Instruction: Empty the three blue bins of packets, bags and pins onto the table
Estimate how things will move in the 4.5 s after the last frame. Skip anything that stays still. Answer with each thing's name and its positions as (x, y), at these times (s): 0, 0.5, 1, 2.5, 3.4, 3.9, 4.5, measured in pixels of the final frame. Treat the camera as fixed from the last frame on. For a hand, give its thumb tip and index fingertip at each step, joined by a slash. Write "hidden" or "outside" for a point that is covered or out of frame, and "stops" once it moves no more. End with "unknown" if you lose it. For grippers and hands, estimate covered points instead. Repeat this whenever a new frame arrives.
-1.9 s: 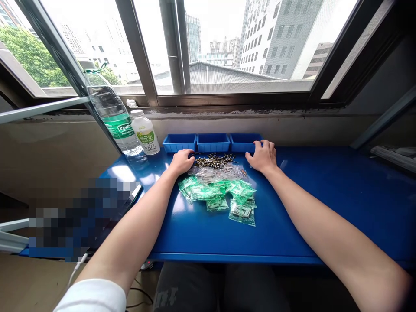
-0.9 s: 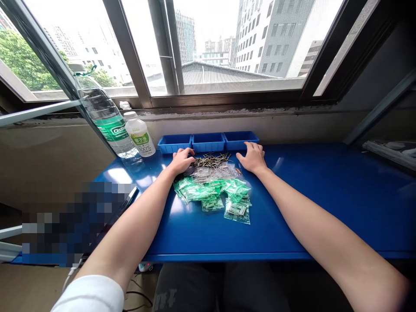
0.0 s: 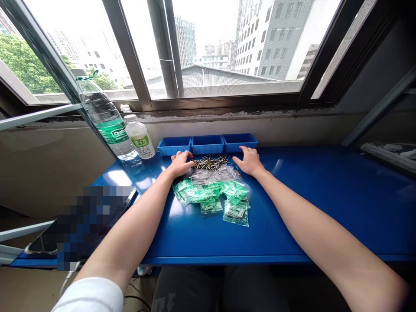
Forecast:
thin metal pin: hidden hidden hidden hidden hidden (213, 163) (229, 152)
left hand: (193, 162)/(193, 158) (195, 162)/(194, 159) (190, 160)/(195, 154) (192, 160)/(197, 160) (180, 159)/(180, 162) (212, 164)/(213, 165) (185, 154)/(187, 153)
right hand: (234, 156)/(239, 147) (233, 158)/(237, 148) (232, 159)/(236, 149) (230, 160)/(233, 153) (231, 158)/(232, 153) (215, 166)/(212, 167) (232, 154)/(231, 154)

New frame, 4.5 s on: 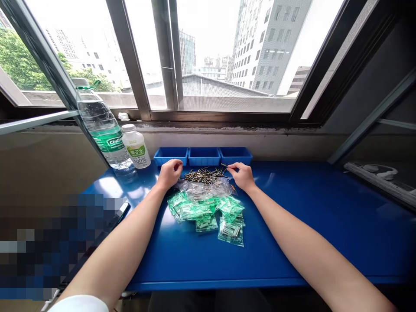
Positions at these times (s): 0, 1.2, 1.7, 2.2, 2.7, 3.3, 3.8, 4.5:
thin metal pin: hidden hidden hidden (204, 172) (212, 167) (232, 155) (234, 156) hidden
left hand: (182, 165)/(183, 165) (179, 168)/(180, 168) (181, 164)/(183, 165) (204, 171)/(202, 172) (196, 167)/(194, 167) (190, 170)/(189, 172) (192, 173)/(190, 174) (192, 173)/(190, 174)
right hand: (228, 167)/(227, 168) (237, 154)/(238, 160) (227, 164)/(227, 167) (207, 175)/(204, 172) (216, 169)/(215, 171) (233, 160)/(232, 162) (234, 158)/(234, 162) (234, 156)/(235, 161)

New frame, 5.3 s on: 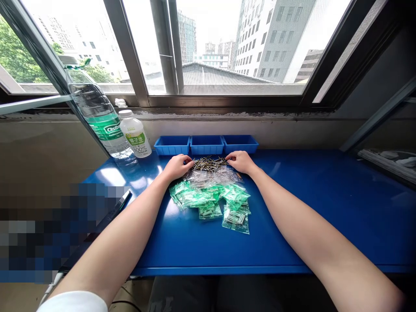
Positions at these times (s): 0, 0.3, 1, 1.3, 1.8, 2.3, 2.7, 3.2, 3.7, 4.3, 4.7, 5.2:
thin metal pin: hidden hidden hidden hidden (207, 157) (209, 160) (213, 155) (242, 143) hidden hidden hidden hidden
left hand: (194, 162)/(193, 163) (195, 162)/(192, 163) (195, 162)/(192, 163) (194, 161)/(192, 163) (203, 159)/(204, 158) (206, 162)/(206, 167) (202, 159)/(202, 160) (189, 157)/(189, 157) (191, 159)/(190, 159) stops
right hand: (229, 161)/(225, 160) (229, 162)/(228, 163) (234, 153)/(228, 151) (230, 152)/(229, 152) (213, 160)/(212, 156) (211, 162)/(211, 160) (218, 156)/(218, 156) (245, 146)/(245, 148) (242, 146)/(243, 149) (228, 161)/(224, 159) (227, 160)/(226, 162) (233, 151)/(227, 148)

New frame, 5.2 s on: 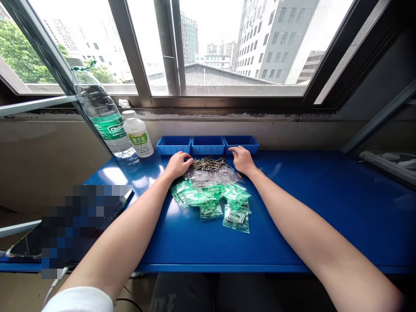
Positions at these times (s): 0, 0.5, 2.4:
thin metal pin: hidden (209, 156) (228, 152)
left hand: (193, 158)/(192, 160) (207, 160)/(207, 157) unknown
right hand: (234, 152)/(228, 149) (210, 157)/(210, 156) (230, 153)/(230, 154)

